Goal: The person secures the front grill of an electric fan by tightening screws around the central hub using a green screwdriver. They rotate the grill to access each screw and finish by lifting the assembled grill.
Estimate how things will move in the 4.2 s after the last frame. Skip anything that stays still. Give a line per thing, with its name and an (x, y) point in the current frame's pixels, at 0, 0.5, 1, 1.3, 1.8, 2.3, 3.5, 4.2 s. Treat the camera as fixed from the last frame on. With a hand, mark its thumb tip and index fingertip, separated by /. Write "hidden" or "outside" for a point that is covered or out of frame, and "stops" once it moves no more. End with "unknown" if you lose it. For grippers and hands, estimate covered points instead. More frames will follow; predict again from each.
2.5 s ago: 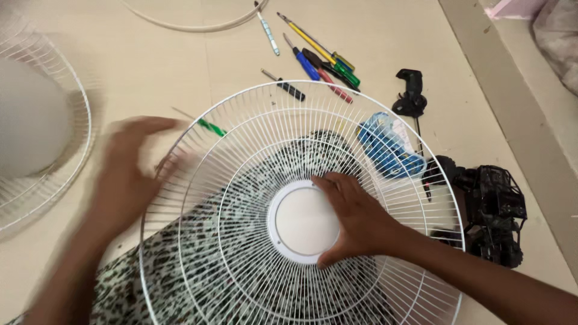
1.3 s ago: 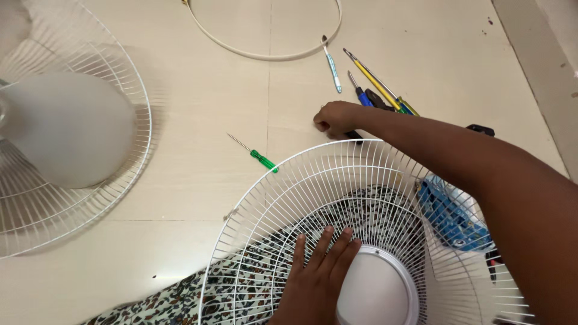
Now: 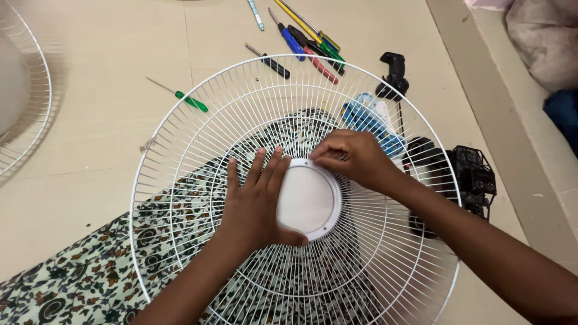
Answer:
tiny metal screw: (310, 159) (305, 162) (303, 162) (305, 162) (304, 163) hidden hidden (275, 218)
right hand: (317, 163)/(316, 158) (309, 165)/(307, 161) (307, 166)/(305, 159) (308, 164)/(308, 159) (309, 167)/(307, 161) (296, 181)/(292, 174) (283, 217)/(282, 210) (284, 222)/(279, 218)

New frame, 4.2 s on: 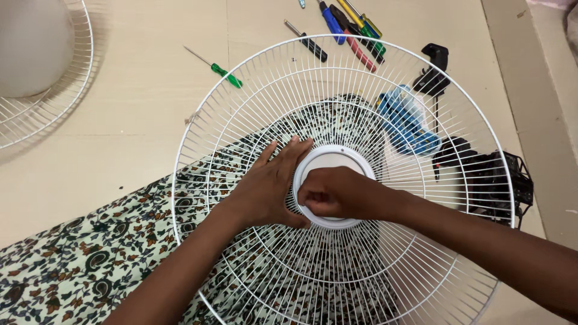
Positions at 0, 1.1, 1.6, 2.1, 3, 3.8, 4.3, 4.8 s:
small green screwdriver: (216, 68) (216, 68) (216, 68) (216, 68) (216, 68) (216, 68) (217, 64) (196, 45)
right hand: (310, 209)/(306, 204) (307, 209)/(304, 203) (306, 208)/(304, 204) (305, 214)/(301, 209) (306, 208)/(301, 202) (253, 77)/(257, 77) (219, 76)/(221, 65) (208, 62)/(200, 50)

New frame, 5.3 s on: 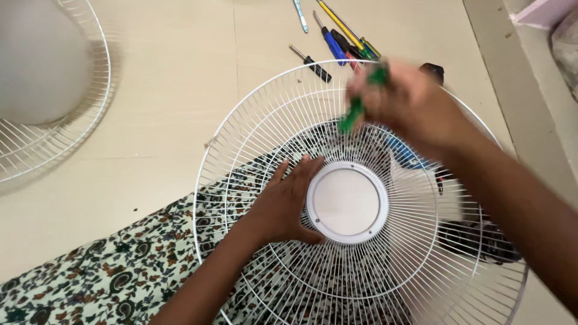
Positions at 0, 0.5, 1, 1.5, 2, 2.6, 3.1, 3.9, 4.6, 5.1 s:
small green screwdriver: (366, 95) (363, 198) (361, 202) (358, 202) (348, 204) (348, 203) (350, 202) (349, 203) (385, 174) (398, 200)
right hand: (360, 98)/(352, 93) (375, 198)/(373, 185) (371, 201)/(367, 188) (366, 204)/(363, 190) (354, 210)/(350, 188) (355, 207)/(352, 183) (358, 205)/(358, 180) (356, 206)/(355, 183) (372, 178)/(363, 178) (328, 221)/(329, 215)

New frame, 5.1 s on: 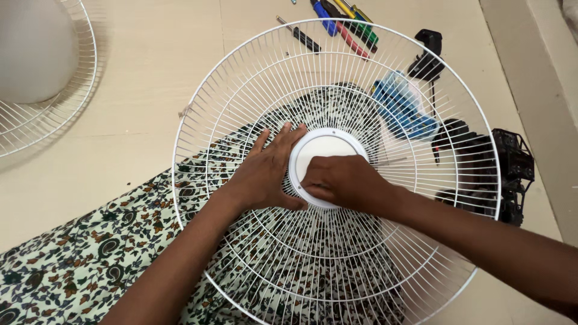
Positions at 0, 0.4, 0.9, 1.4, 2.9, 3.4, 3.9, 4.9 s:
small green screwdriver: (375, 165) (375, 164) (376, 163) (377, 161) (405, 183) (402, 182) (402, 183) (408, 179)
left hand: (301, 211)/(300, 128) (303, 211)/(300, 128) (308, 207)/(300, 127) (328, 216)/(314, 133) (343, 213)/(337, 132) (346, 212)/(344, 159) (345, 211)/(347, 167) (349, 207)/(343, 180)
right hand: (307, 191)/(309, 185) (311, 174)/(311, 166) (330, 181)/(318, 164) (356, 178)/(358, 171) (362, 205)/(353, 198) (366, 200)/(356, 192) (355, 202)/(356, 195) (364, 200)/(350, 189)

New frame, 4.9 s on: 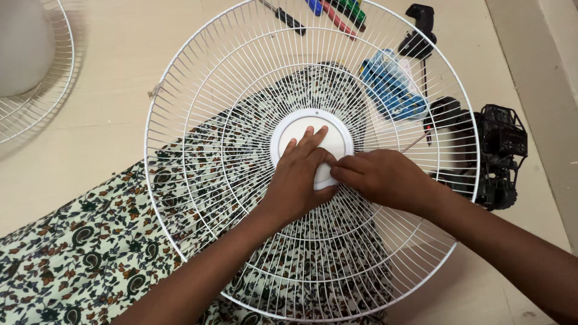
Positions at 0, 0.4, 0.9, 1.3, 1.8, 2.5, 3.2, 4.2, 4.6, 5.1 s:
small green screwdriver: (393, 159) (393, 161) (380, 165) (383, 164) (389, 156) (381, 153) (378, 154) (405, 157) (395, 166) (385, 165)
left hand: (336, 189)/(329, 163) (335, 189)/(330, 165) (334, 191)/(332, 175) (335, 188)/(329, 175) (335, 189)/(324, 175) (336, 189)/(325, 175) (337, 186)/(326, 181) (335, 180)/(332, 173) stops
right hand: (350, 182)/(335, 171) (351, 185)/(336, 177) (346, 183)/(337, 174) (350, 179)/(325, 170) (349, 181)/(321, 165) (348, 175)/(329, 172) (341, 179)/(343, 161) (425, 161)/(426, 144) (403, 179)/(401, 163) (390, 178)/(389, 161)

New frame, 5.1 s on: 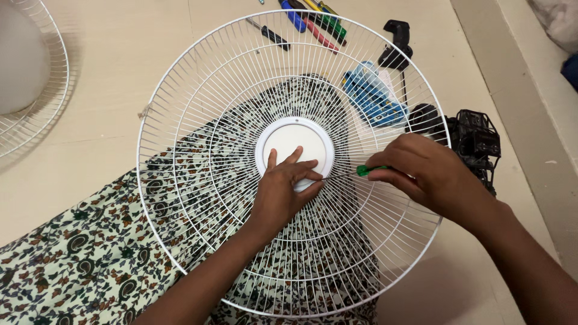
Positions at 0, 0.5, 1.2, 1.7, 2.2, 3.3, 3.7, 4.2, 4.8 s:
small green screwdriver: (365, 171) (353, 168) (348, 168) (338, 169) (333, 167) (339, 152) (337, 159) stops
left hand: (321, 187)/(318, 180) (320, 186)/(318, 179) (320, 185)/(317, 177) (318, 184)/(315, 168) (320, 185)/(318, 164) (322, 186)/(319, 162) (321, 185)/(319, 162) (322, 187)/(322, 149) (322, 186)/(322, 151)
right hand: (370, 182)/(369, 166) (356, 169)/(343, 163) (355, 167)/(347, 160) (339, 174)/(313, 160) (325, 165)/(314, 155) (341, 164)/(337, 136) (342, 164)/(348, 153) (339, 157)/(333, 150) (347, 163)/(329, 153)

